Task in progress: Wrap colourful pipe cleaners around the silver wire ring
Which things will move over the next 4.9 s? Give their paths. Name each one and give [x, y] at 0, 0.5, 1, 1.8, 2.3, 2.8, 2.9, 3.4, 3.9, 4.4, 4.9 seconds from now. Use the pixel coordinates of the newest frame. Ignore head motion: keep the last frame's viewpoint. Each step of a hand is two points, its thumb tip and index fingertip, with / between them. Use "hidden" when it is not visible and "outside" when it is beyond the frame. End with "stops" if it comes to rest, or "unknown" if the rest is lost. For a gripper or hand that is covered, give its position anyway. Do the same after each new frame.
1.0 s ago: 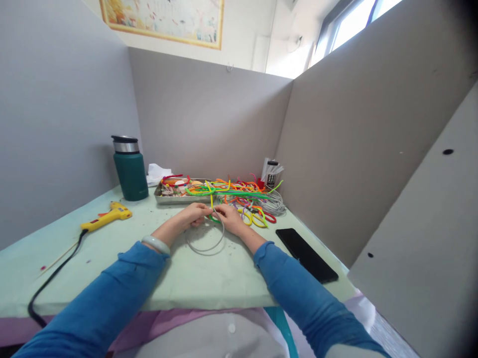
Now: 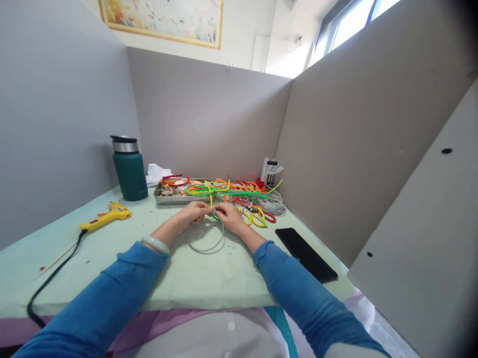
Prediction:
left hand: [215, 209]/[210, 213] [213, 210]/[207, 212] [213, 210]/[208, 212] [216, 211]/[211, 215] [213, 206]/[208, 212] [213, 207]/[207, 212] [213, 207]/[207, 212] [213, 212]/[206, 218] [213, 215]/[208, 220] [212, 216]/[206, 222] [212, 220]/[209, 224]

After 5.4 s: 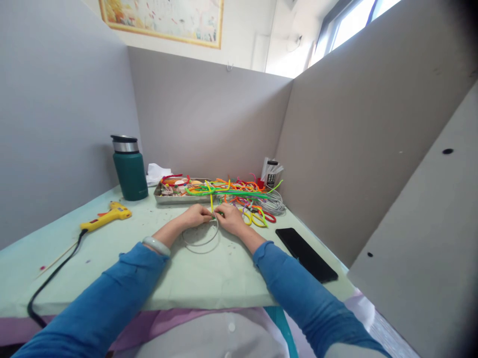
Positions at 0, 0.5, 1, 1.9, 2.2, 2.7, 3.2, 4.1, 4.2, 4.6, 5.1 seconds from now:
left hand: [213, 219]/[208, 225] [212, 217]/[209, 222] [212, 217]/[208, 223] [212, 218]/[208, 223] [211, 216]/[209, 221] [211, 217]/[210, 222] [214, 216]/[213, 219] [218, 209]/[215, 206] [217, 208]/[215, 206] [216, 208]/[212, 210] [215, 209]/[209, 213]

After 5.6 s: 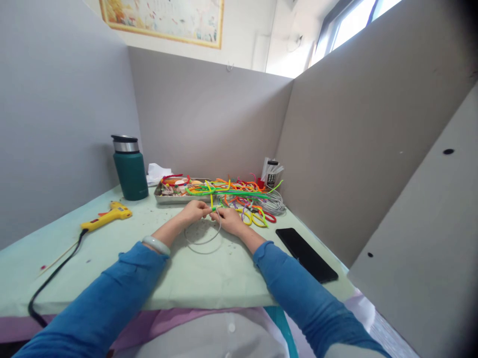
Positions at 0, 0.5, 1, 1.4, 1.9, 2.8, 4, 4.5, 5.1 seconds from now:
green pipe cleaner: [214, 209] [214, 218] [214, 221] stops
right hand: [212, 215]/[215, 221] [218, 209]/[215, 210] [214, 218]/[209, 215] [216, 219]/[211, 217] stops

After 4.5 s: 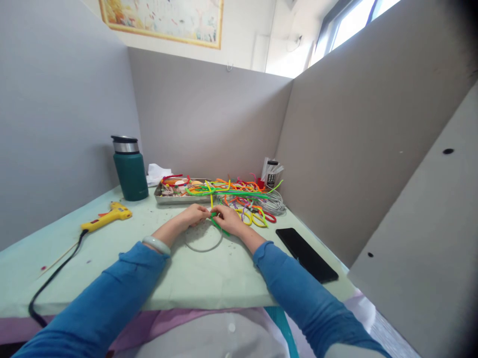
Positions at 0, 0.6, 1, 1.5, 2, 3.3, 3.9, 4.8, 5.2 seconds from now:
green pipe cleaner: [215, 222] [214, 224] [215, 217] [217, 217] [218, 208] [217, 204] [214, 203] stops

